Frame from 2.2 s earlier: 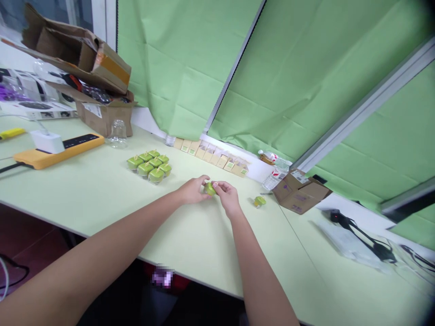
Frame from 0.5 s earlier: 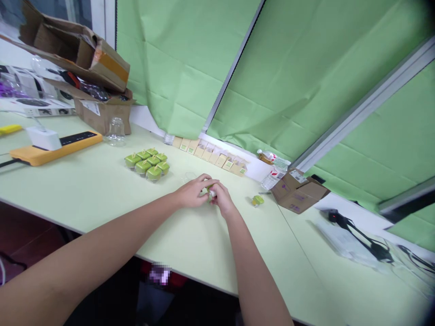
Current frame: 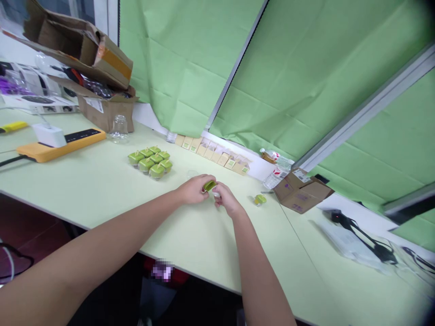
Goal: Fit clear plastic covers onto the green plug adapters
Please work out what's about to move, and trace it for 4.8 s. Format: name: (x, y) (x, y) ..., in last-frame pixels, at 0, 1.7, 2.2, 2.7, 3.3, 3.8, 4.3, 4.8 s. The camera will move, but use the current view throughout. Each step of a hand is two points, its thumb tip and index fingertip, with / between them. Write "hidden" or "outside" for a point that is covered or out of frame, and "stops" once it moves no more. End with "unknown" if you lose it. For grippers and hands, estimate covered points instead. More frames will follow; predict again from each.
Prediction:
green plug adapter: (209, 186) (207, 183) (204, 179) (204, 179) (204, 179) (203, 181) (202, 181) (206, 177)
small white insert: (215, 193) (234, 168) (220, 183) (214, 180) (210, 179) stops
left hand: (206, 194)/(217, 184) (206, 191)/(212, 180) (204, 187)/(210, 175) (204, 184)/(212, 173) (204, 184)/(212, 172) (204, 185)/(211, 173) (205, 186)/(212, 173) (206, 179)/(213, 172)
right hand: (215, 190)/(211, 188) (227, 165)/(229, 169) (218, 180)/(217, 176) (212, 181)/(217, 172) (210, 182)/(212, 176) stops

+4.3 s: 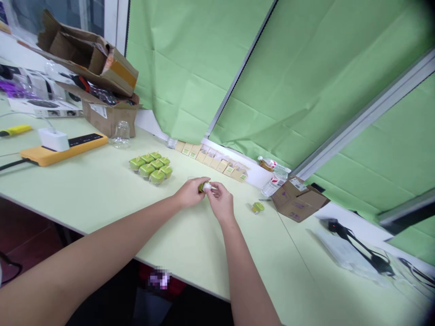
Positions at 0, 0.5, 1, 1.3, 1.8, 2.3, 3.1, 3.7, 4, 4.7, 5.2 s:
green plug adapter: (201, 187) (205, 183) (200, 186) (200, 185) (199, 187) (202, 187) (206, 187) (212, 192) (232, 192) (208, 192) (204, 196)
small white insert: (207, 187) (207, 187) (204, 185) (204, 184) (204, 185) (203, 185) (206, 185) (220, 189) (227, 191) hidden hidden
clear plastic cover: (192, 182) (192, 182) (192, 182) (192, 182) (192, 182) (192, 182) (192, 182) (192, 182) (192, 182) (203, 194) (203, 199)
left hand: (205, 192)/(212, 180) (206, 186)/(213, 178) (204, 181)/(210, 179) (205, 180)/(210, 179) (204, 182)/(209, 179) (203, 181)/(208, 180) (213, 179)/(211, 180) (216, 182)/(213, 178) (197, 171)/(194, 167) (207, 204)/(206, 195) (206, 205)/(207, 196)
right hand: (207, 189)/(209, 184) (209, 187)/(209, 184) (207, 187)/(206, 183) (207, 188)/(205, 183) (207, 188)/(205, 182) (205, 188)/(203, 182) (213, 182)/(211, 184) (217, 187)/(214, 187) (234, 191)/(232, 190) (213, 188)/(209, 188) (209, 192)/(205, 191)

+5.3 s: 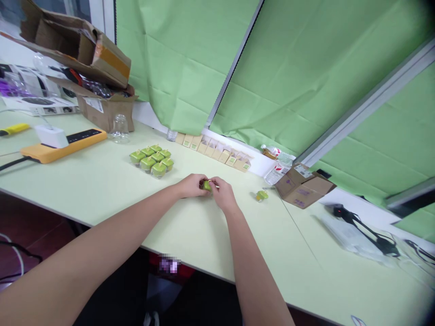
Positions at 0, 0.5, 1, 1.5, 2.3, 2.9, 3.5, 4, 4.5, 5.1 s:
green plug adapter: (207, 186) (241, 191) (256, 196) stops
green plug adapter: (167, 163) (167, 163) (180, 168) (192, 174) (207, 186) (230, 181) (214, 181) (209, 183) (211, 182) (213, 183)
small white insert: hidden hidden hidden hidden hidden (226, 182) (211, 186) (214, 186) (214, 187) (217, 190)
clear plastic cover: (205, 188) (240, 194) (255, 200) stops
clear plastic cover: (168, 168) (168, 168) hidden hidden (204, 188) (201, 179) hidden hidden hidden hidden
left hand: (209, 194)/(210, 186) (206, 185)/(207, 182) (182, 160)/(185, 154) (192, 169)/(200, 167) (207, 195)/(214, 174) (204, 185)/(208, 173) (206, 186)/(216, 177) (211, 188)/(222, 181) (210, 187)/(222, 182) (213, 190)/(221, 182)
right hand: (211, 182)/(207, 183) (246, 187)/(243, 187) (236, 179)/(234, 176) (215, 181)/(217, 175) (211, 181)/(209, 181) (233, 175)/(233, 178) (214, 182)/(214, 181) (213, 182)/(211, 183) (212, 184)/(210, 182) (216, 185)/(213, 189)

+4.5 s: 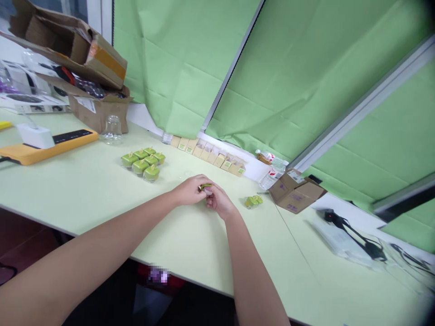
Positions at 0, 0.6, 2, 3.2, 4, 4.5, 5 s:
small white insert: (208, 192) (211, 194) (215, 187) hidden hidden hidden hidden
left hand: (204, 192)/(217, 186) (207, 195)/(216, 186) (201, 183)/(204, 176) (207, 186)/(209, 181) (205, 180)/(209, 180) (205, 183)/(207, 183) (204, 183)/(206, 186)
right hand: (207, 189)/(204, 187) (210, 190)/(207, 193) (209, 191)/(212, 184) (210, 181)/(212, 185) (211, 178)/(212, 180) (209, 179)/(208, 182) (208, 180)/(207, 181)

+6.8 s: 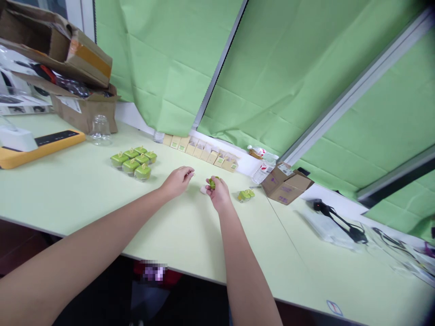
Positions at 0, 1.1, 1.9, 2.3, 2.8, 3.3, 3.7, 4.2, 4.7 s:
green plug adapter: (212, 184) (201, 188) (201, 188) (193, 195) (192, 195) (193, 192) (195, 189) (192, 187) (191, 188)
left hand: (192, 174)/(196, 173) (196, 180)/(202, 180) (196, 179)/(200, 179) (195, 177)/(198, 173) (194, 182)/(203, 180) (197, 200)/(201, 186) (191, 196)/(198, 187) stops
right hand: (211, 176)/(213, 178) (201, 177)/(199, 179) (200, 179)/(198, 180) (197, 193)/(192, 189) (195, 178)/(198, 180) (208, 179)/(211, 179) (203, 182)/(202, 181) (199, 189)/(194, 191) (197, 193)/(191, 195)

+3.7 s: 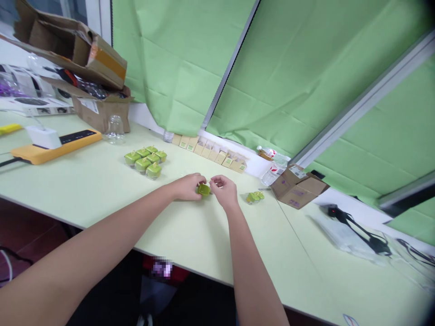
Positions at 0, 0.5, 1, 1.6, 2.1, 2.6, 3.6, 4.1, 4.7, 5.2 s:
green plug adapter: (203, 189) (201, 187) (200, 187) (207, 180) (208, 181) (207, 181) (208, 177) (208, 177) (209, 177) (203, 171)
left hand: (199, 196)/(206, 187) (199, 194)/(207, 189) (198, 195)/(206, 191) (206, 182)/(209, 174) (209, 179)/(211, 179) (205, 182)/(206, 183) (208, 174)/(205, 176) (207, 174)/(205, 175) (209, 174)/(209, 176) (204, 169)/(200, 173)
right hand: (212, 182)/(211, 181) (208, 189)/(202, 191) (205, 193)/(200, 195) (209, 180)/(208, 179) (210, 179)/(209, 180) (209, 180)/(207, 179) (209, 178)/(210, 174) (210, 176)/(210, 176) (210, 176)/(211, 177) (216, 185)/(217, 180)

